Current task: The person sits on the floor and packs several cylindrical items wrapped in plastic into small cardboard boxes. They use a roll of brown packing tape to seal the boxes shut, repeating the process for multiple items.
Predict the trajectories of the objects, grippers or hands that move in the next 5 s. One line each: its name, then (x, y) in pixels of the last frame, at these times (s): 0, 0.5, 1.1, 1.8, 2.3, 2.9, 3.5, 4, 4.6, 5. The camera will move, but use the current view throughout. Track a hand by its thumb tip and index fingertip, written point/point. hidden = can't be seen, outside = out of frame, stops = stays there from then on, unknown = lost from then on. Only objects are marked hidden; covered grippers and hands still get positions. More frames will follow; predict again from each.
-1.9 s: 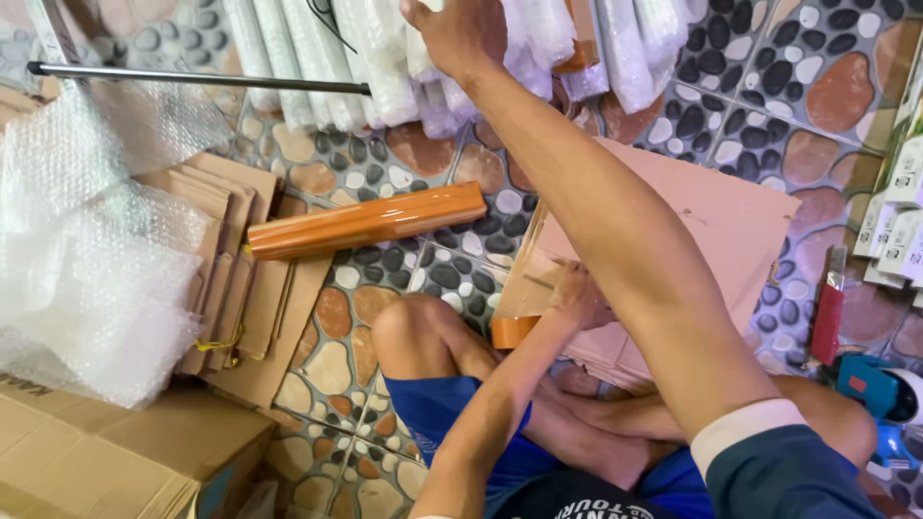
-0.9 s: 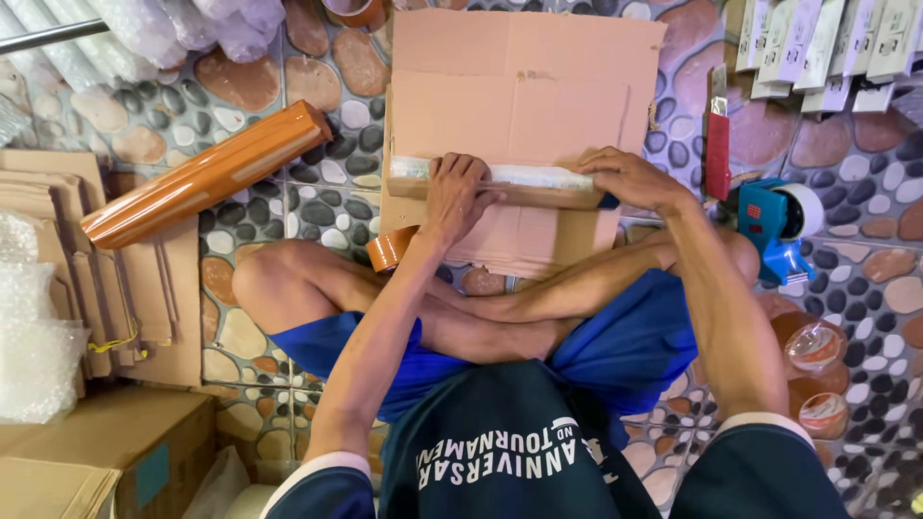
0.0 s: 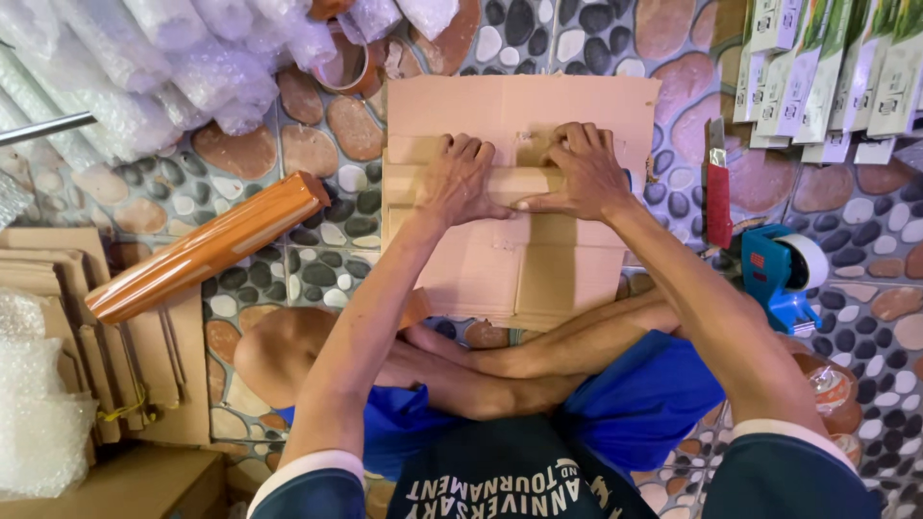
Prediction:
cardboard sheet with blue and teal labels: (519, 170) (510, 177) (510, 185) (517, 171) (497, 201) (499, 210) stops
brown packing tape roll: (412, 308) (412, 308) (412, 308) (410, 313) (554, 261) (509, 264) (512, 263) (512, 262) (512, 266) (522, 259)
left hand: (507, 216)/(484, 165) (518, 214)/(493, 120) (517, 213)/(479, 169) (513, 200)/(487, 154) (497, 226)/(471, 189) (478, 220)/(475, 194) (484, 214)/(480, 189) stops
right hand: (523, 208)/(548, 165) (522, 204)/(546, 142) (519, 223)/(544, 159) (409, 335)/(398, 288) (530, 291)/(567, 280) (503, 286)/(521, 246) (509, 282)/(529, 252) (508, 281)/(532, 253) (509, 282)/(529, 254) (533, 272)/(526, 247)

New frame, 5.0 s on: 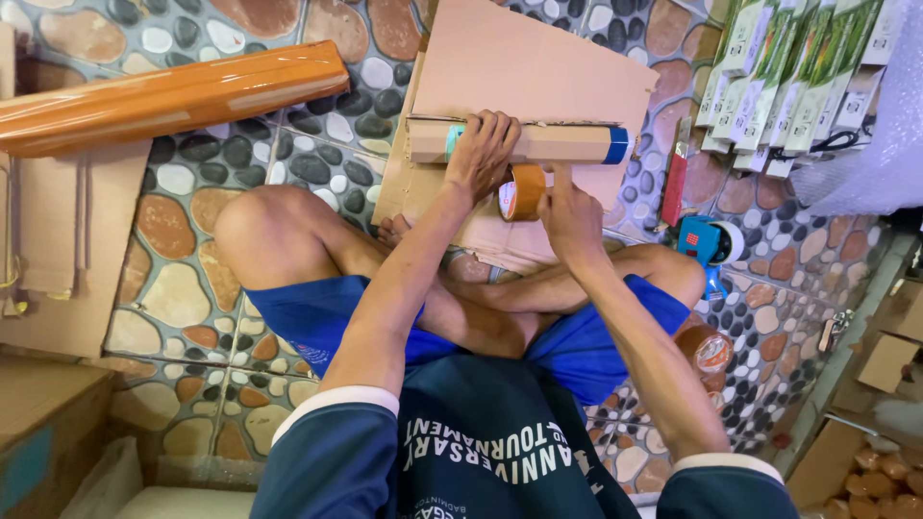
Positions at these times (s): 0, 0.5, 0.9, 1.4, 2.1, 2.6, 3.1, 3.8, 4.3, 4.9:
cardboard sheet with blue and teal labels: (519, 143) (521, 140) (519, 140) (518, 147) (517, 142) (557, 149) (503, 165) (484, 164) (549, 139) (416, 132)
brown packing tape roll: (524, 193) (522, 190) (520, 190) (535, 192) (536, 175) (579, 225) (478, 229) (586, 198) (671, 237) (528, 220)
left hand: (503, 144)/(507, 120) (504, 140)/(509, 117) (505, 140)/(507, 118) (531, 182)/(510, 130) (518, 166)/(501, 118) (546, 198)/(524, 129) (524, 191)/(518, 153) (495, 153)/(474, 146) (616, 197)/(622, 93) (308, 60)/(281, 38)
right hand: (546, 197)/(548, 170) (534, 208)/(544, 182) (524, 241)/(521, 234) (523, 120)/(533, 111) (539, 162)/(545, 173) (570, 217)/(575, 230) (494, 200)/(489, 204) (565, 190)/(574, 188) (674, 237)/(675, 235) (504, 209)/(540, 221)

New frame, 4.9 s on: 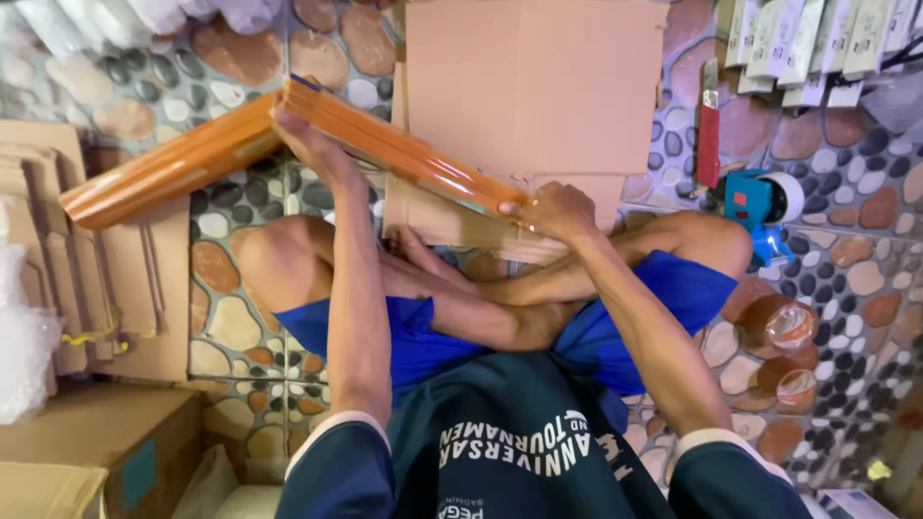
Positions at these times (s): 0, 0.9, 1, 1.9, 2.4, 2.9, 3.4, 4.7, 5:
cardboard sheet with blue and teal labels: (404, 151) (506, 135) (464, 133) (372, 152) (208, 283) (159, 283) (143, 272) (248, 259) (248, 259)
cardboard sheet with blue lettering: (531, 87) (531, 87) (531, 87) (531, 87) (531, 87) (531, 87) (531, 87) (524, 95) (523, 122)
brown packing tape roll: (534, 216) (572, 189) (543, 198) (524, 229) (404, 213) (430, 224) (425, 226) (403, 228) (403, 228)
red utility knife: (708, 127) (708, 127) (708, 127) (708, 127) (708, 127) (708, 127) (650, 141) (708, 119) (708, 119)
left hand: (286, 111)/(267, 94) (524, 176)/(522, 55) (492, 191)/(427, 32) (479, 198)/(517, 163) (358, 213)/(375, 173) (373, 232)/(399, 217) (377, 262)/(385, 225) (501, 209)/(518, 138) (497, 171)/(505, 151)
right hand: (501, 211)/(548, 215) (579, 154)/(612, 191) (524, 166)/(571, 201) (507, 207)/(528, 216) (395, 190)/(426, 206) (589, 138)/(590, 134) (648, 156)/(645, 132) (655, 130)/(656, 123) (551, 217)/(557, 159)

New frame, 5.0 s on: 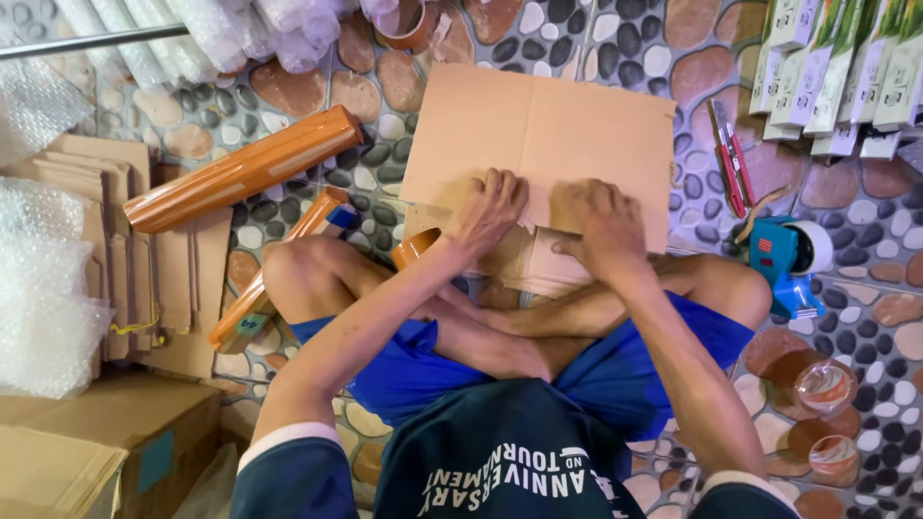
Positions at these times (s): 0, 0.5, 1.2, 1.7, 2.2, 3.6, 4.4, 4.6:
cardboard sheet with blue lettering: (539, 156) (535, 157) (534, 175) (538, 166) (532, 159) (542, 163) stops
white bubble-wrapped cylinder: hidden hidden hidden outside (518, 186) hidden hidden hidden
left hand: (511, 201)/(519, 183) (511, 195)/(518, 176) (516, 210)/(504, 201) (536, 231)/(505, 192) (514, 246)/(502, 215) (531, 200)/(525, 148) (536, 189)/(526, 139) (546, 192)/(528, 136)
right hand: (562, 247)/(570, 192) (554, 226)/(567, 172) (553, 243)/(557, 202) outside (614, 215)/(596, 184) (558, 176)/(580, 157) (547, 193)/(581, 147) (547, 191)/(585, 147)

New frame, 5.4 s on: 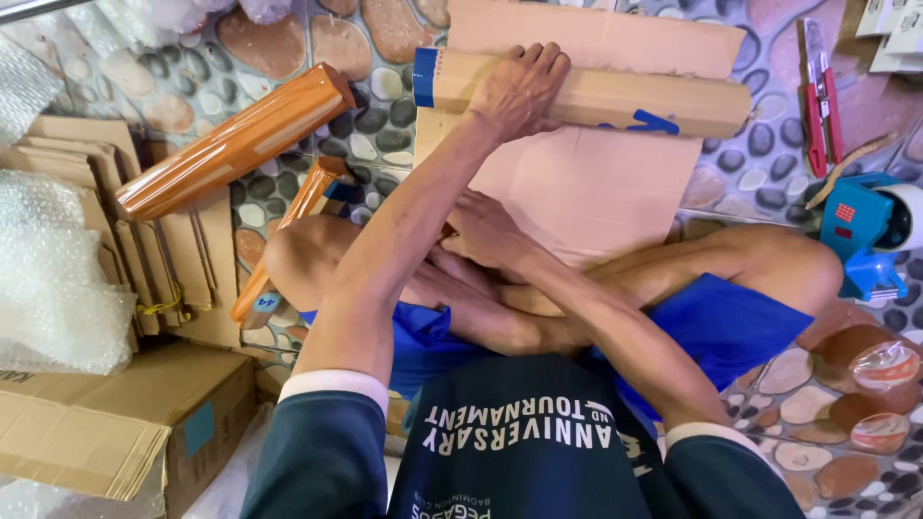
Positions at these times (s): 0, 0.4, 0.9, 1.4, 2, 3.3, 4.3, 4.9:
cardboard sheet with blue lettering: (580, 94) (503, 58) (547, 131) (545, 133) (549, 130) (549, 147) (543, 134) (610, 225)
brown packing tape roll: (444, 231) (448, 191) (573, 190) (549, 198) (547, 200) (568, 211) (566, 165) (623, 228)
left hand: (557, 127)/(556, 63) (499, 95)/(458, 45) (547, 189)/(517, 118) (521, 146)/(521, 117) (526, 142)/(526, 114) (565, 187)/(531, 133) (533, 184)/(522, 115) (590, 219)/(607, 211)
right hand: (446, 245)/(447, 229) (436, 225)/(463, 202) (547, 215)/(592, 194) (547, 213)/(556, 169) (550, 212)/(566, 168) (561, 146)/(570, 133) (545, 141)/(565, 155) (590, 229)/(614, 243)

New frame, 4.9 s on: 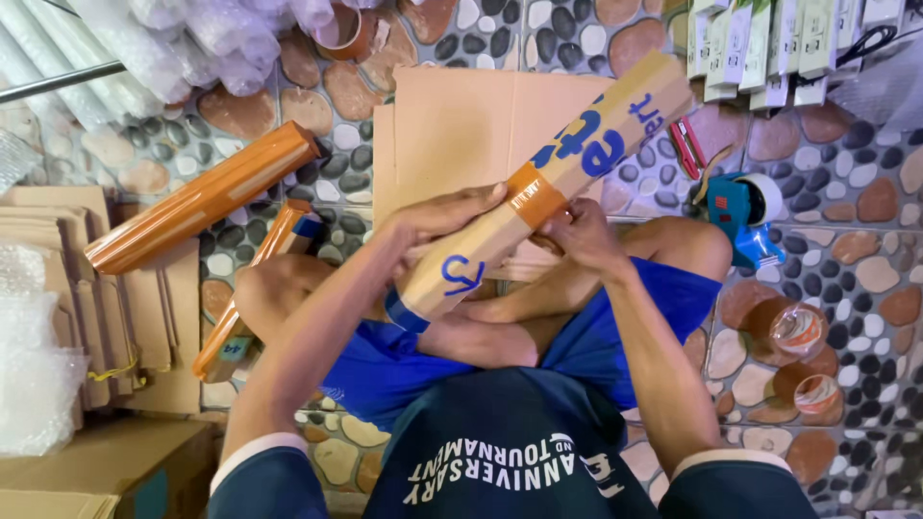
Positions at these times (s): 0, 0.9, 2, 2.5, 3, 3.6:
cardboard sheet with blue lettering: (537, 195) (464, 196) (381, 167) (358, 166) (506, 162) (340, 169)
brown packing tape roll: (555, 223) (591, 200) (527, 241) (505, 241) (579, 224) (516, 220)
left hand: (518, 181)/(535, 193) (466, 189)/(451, 183) (287, 87)/(295, 49) (457, 242)/(465, 175) (525, 210)/(539, 122) (190, 114)/(150, 83)
right hand: (528, 224)/(549, 232) (565, 199)/(587, 199) (505, 254)/(502, 226) (485, 233)/(509, 245) (586, 182)/(608, 213) (484, 222)/(519, 227)

